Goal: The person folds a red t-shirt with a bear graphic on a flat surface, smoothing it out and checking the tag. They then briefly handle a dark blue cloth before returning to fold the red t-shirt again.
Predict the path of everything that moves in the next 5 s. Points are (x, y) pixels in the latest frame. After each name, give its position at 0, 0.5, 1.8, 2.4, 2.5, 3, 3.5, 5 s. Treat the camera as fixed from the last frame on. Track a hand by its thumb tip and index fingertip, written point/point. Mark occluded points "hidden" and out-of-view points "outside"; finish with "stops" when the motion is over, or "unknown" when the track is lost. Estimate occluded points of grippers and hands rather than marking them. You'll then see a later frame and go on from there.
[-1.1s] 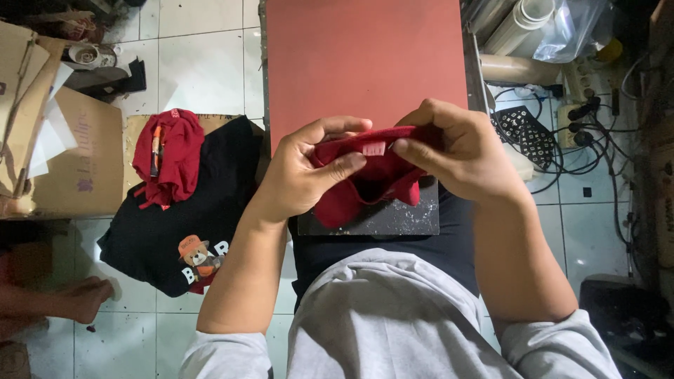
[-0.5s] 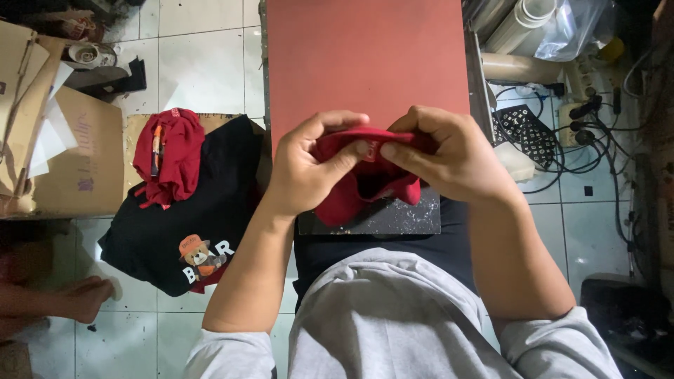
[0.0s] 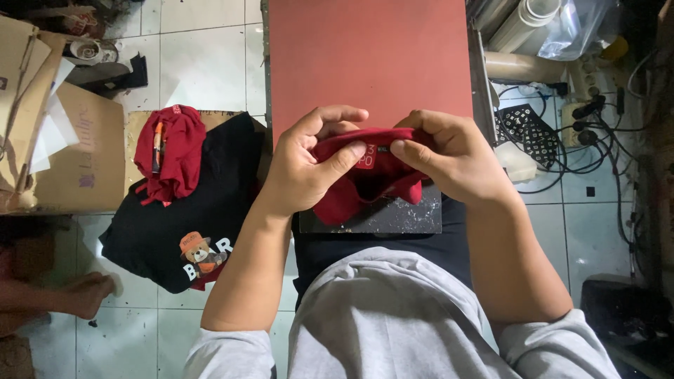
red t-shirt with bear graphic: (366, 175) (370, 175) (367, 156) (373, 156) (372, 151) (370, 165) (373, 170) (373, 173)
left hand: (365, 148)/(363, 114) (381, 156)/(379, 119) (301, 104)/(313, 125) (318, 143)/(306, 135) (309, 131)/(308, 117) (332, 147)/(337, 126) (371, 166)/(363, 146) (367, 147)/(371, 141)
right hand: (390, 153)/(387, 153) (386, 153)/(389, 137) (404, 172)/(408, 133) (438, 147)/(450, 131) (433, 153)/(442, 135) (405, 148)/(407, 135) (385, 158)/(391, 146) (397, 149)/(396, 147)

